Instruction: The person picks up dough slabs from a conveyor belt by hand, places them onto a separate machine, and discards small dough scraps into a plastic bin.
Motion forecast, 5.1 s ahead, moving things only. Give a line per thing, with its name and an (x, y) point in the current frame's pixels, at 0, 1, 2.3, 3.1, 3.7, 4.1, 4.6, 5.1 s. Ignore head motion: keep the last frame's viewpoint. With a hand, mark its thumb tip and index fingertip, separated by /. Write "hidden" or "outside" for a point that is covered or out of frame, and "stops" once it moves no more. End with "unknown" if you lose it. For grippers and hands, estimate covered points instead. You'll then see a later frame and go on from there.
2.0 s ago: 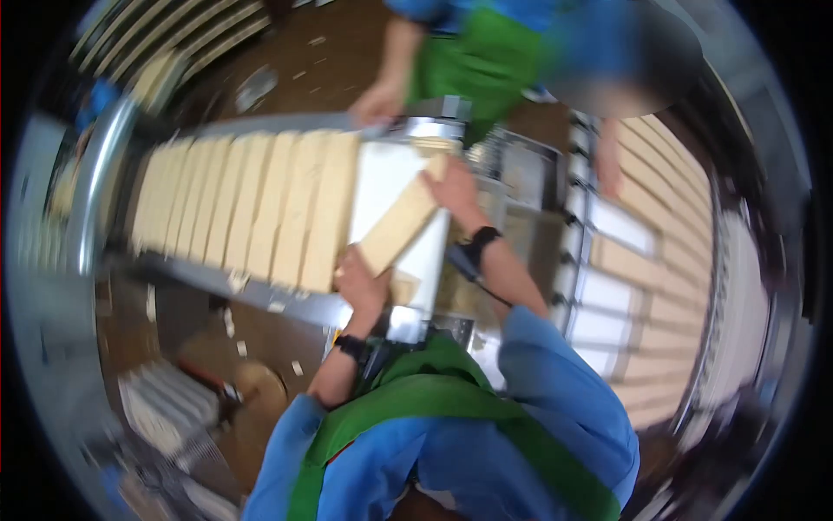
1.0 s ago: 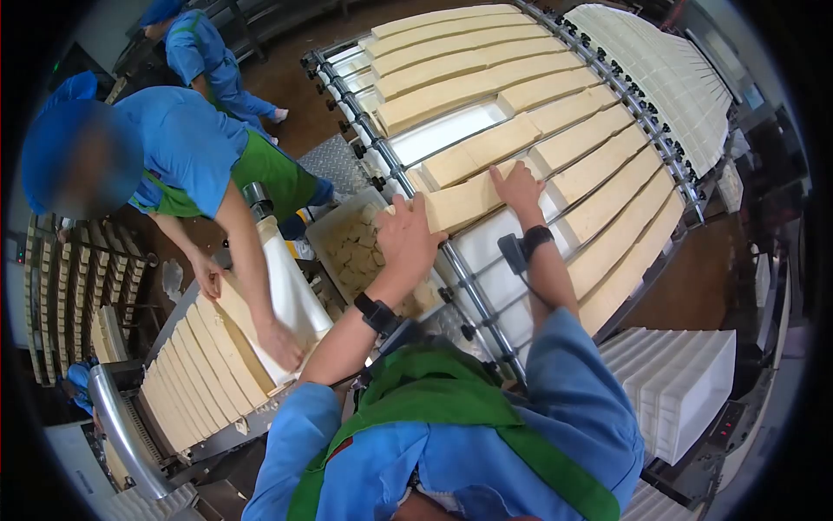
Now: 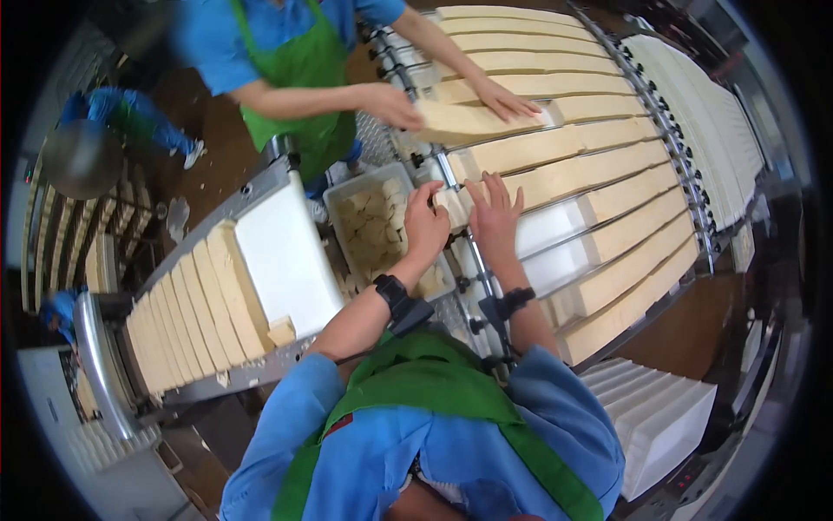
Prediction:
long pale dough slab: (508, 194) (506, 196) (525, 190) (525, 190) hidden hidden hidden hidden
long pale dough slab: (219, 301) (219, 301) (219, 301) (219, 301) (261, 278) (268, 283) (279, 267) (287, 264)
left hand: (439, 206)/(441, 184) (427, 244)/(423, 222) (460, 221)/(460, 204) (326, 281)/(316, 267) (265, 335)/(241, 343) (269, 334)/(244, 341) (282, 321)/(250, 323) (294, 312)/(257, 307)
right hand: (471, 211)/(469, 180) (466, 210)/(457, 179) (572, 126)/(566, 121) (538, 120)/(527, 108) (223, 251)/(212, 238) (218, 256)/(219, 235) (248, 230)/(252, 208) (265, 222)/(276, 198)

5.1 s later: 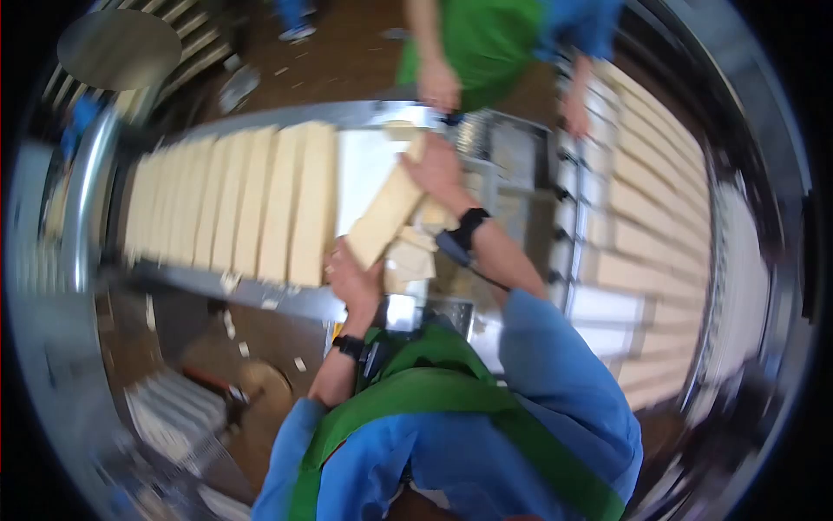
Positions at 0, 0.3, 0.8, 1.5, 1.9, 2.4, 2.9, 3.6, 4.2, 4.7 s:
long pale dough slab: (389, 208) (490, 201) (592, 305) (609, 303) (627, 276) (655, 277) stops
long pale dough slab: (279, 206) (279, 206) (279, 206) (279, 206) (279, 206) (279, 206) (330, 204) (375, 211) (591, 336) (632, 362)
left hand: (378, 263)/(340, 237) (439, 250)/(427, 211) (585, 338)/(607, 303) (589, 308)/(608, 277) (528, 272)/(540, 250) (314, 278)/(281, 273) (322, 271)/(284, 262) (348, 262)/(314, 233) (524, 340)/(552, 306) (595, 362)/(614, 328)
right hand: (401, 156)/(426, 140) (558, 183)/(589, 177) (643, 303)/(647, 305) (588, 307)/(614, 291) (579, 279)/(602, 255) (335, 198)/(327, 171) (309, 154)/(318, 131) (393, 162)/(414, 151) (639, 332)/(646, 333) (633, 343)/(645, 349)

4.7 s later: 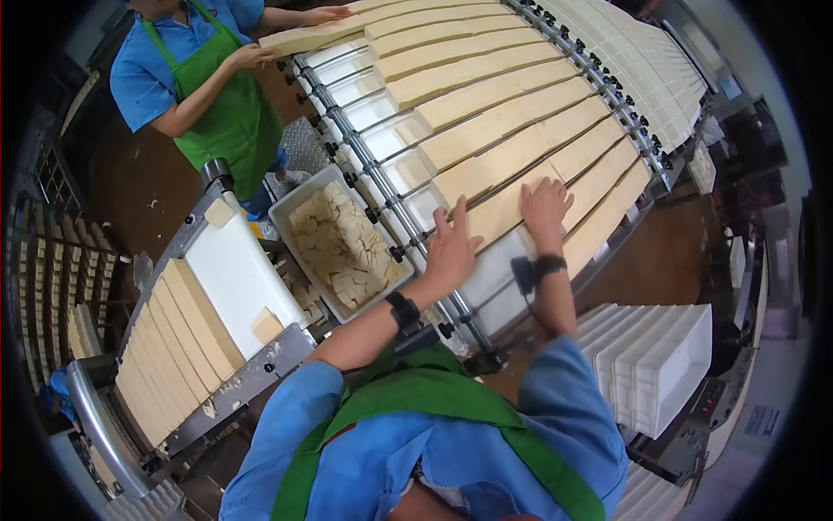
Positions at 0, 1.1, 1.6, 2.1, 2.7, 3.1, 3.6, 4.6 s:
long pale dough slab: (200, 320) (200, 320) (204, 310) (222, 285) (353, 249) (487, 290) (506, 284) (555, 268)
left hand: (475, 243)/(457, 198) (237, 351)/(212, 361) (234, 349)/(210, 360) (248, 330)/(214, 330) (329, 304)/(298, 270) (440, 339)/(434, 292) (459, 331)/(450, 286) (474, 290)/(478, 258)
right hand: (524, 187)/(545, 181) (215, 283)/(198, 267) (181, 276)/(177, 259) (213, 236)/(223, 216) (415, 192)/(439, 180) (531, 227)/(543, 227) (515, 227)/(540, 220) (488, 273)/(506, 246)

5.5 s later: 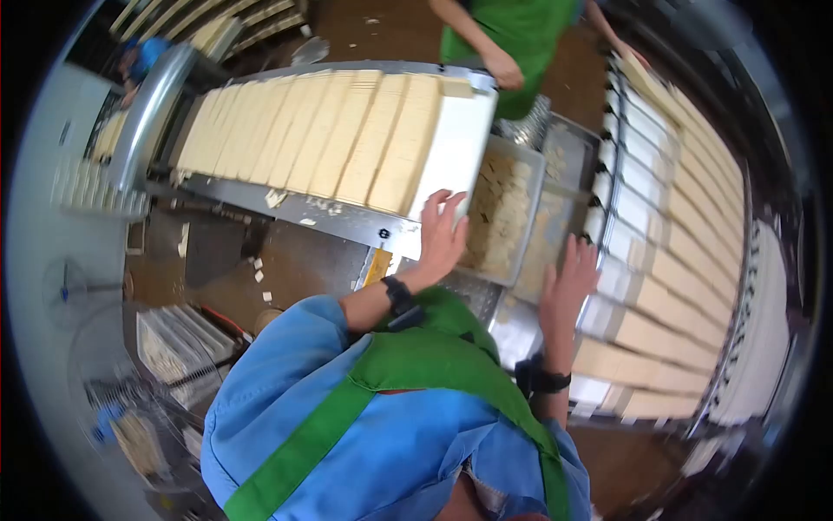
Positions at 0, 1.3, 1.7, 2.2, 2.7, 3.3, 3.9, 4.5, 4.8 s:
long pale dough slab: (406, 143) (435, 140) (450, 142) (624, 250) (609, 408) (608, 413) (632, 428) (635, 426) (634, 418)
small dough scrap: hidden hidden hidden hidden hidden hidden hidden (557, 368) (543, 266)
left hand: (465, 221)/(460, 192) (429, 203)/(399, 172) (444, 204)/(412, 169) (521, 241)/(536, 205) (535, 390)/(576, 369) (543, 411)/(566, 383) (561, 399)/(588, 378) (552, 359)/(586, 355) (541, 264)/(550, 243)
right hand: (549, 266)/(573, 239) (459, 100)/(480, 89) (471, 102)/(494, 95) (645, 242)/(671, 257) (621, 403)/(622, 410) (621, 392)/(625, 399) (600, 407)/(614, 405) (554, 401)/(564, 388) (553, 394)/(565, 386)

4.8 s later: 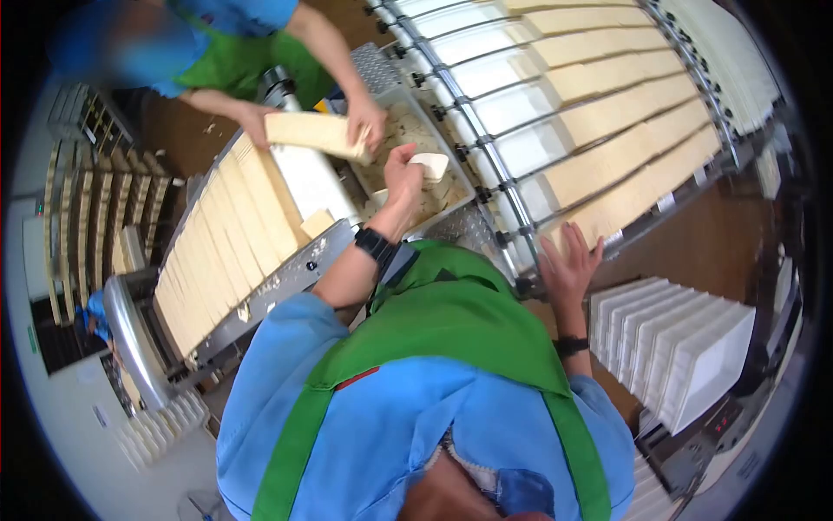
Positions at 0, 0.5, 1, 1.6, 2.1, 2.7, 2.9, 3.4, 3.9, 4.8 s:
long pale dough slab: (612, 208) (589, 209) (574, 212) (539, 220) (534, 165) hidden hidden hidden hidden hidden
long pale dough slab: (250, 208) (250, 208) (250, 208) (250, 208) (250, 208) (263, 202) (263, 201) (286, 167) (345, 91) (473, 39)
left hand: (422, 167)/(416, 145) (412, 197)/(405, 180) (406, 224)/(404, 211) (346, 245)/(342, 237) (296, 249)/(273, 256) (291, 245)/(265, 245) (291, 242)/(263, 244) (307, 215)/(270, 216) (332, 159)/(299, 139) (429, 59)/(416, 22)
right hand: (544, 254)/(543, 239) (546, 251)/(537, 240) (545, 249)/(538, 240) (516, 238)/(508, 207) (252, 163)/(238, 152) (240, 157)/(240, 143) (241, 162)/(240, 145) (270, 124)/(279, 101) (355, 48)/(375, 24) (497, 16)/(527, 15)

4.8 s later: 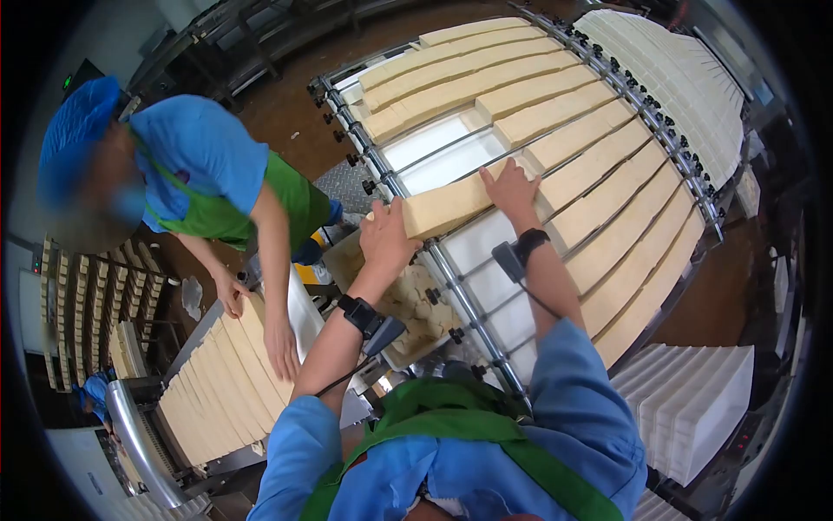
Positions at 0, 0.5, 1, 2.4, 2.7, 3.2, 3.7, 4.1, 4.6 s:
long pale dough slab: (458, 203) (476, 192) (461, 201) (491, 186) stops
long pale dough slab: (234, 371) (234, 371) (234, 371) (234, 371) (234, 371) (255, 379) (257, 375) (286, 354) (393, 294)
left hand: (416, 245)/(400, 202) (418, 215)/(399, 194) (380, 257)/(373, 237) (302, 418)/(291, 412) (289, 426)/(273, 431) (286, 414)/(265, 420) (290, 406)/(265, 412) (308, 390)/(273, 385) (358, 341)/(336, 310)
right hand: (481, 170)/(511, 159) (440, 200)/(461, 170) (421, 230)/(404, 212) (417, 220)/(408, 193) (292, 313)/(269, 298) (236, 337)/(230, 323) (238, 334)/(230, 314) (275, 306)/(282, 288) (445, 240)/(465, 225)

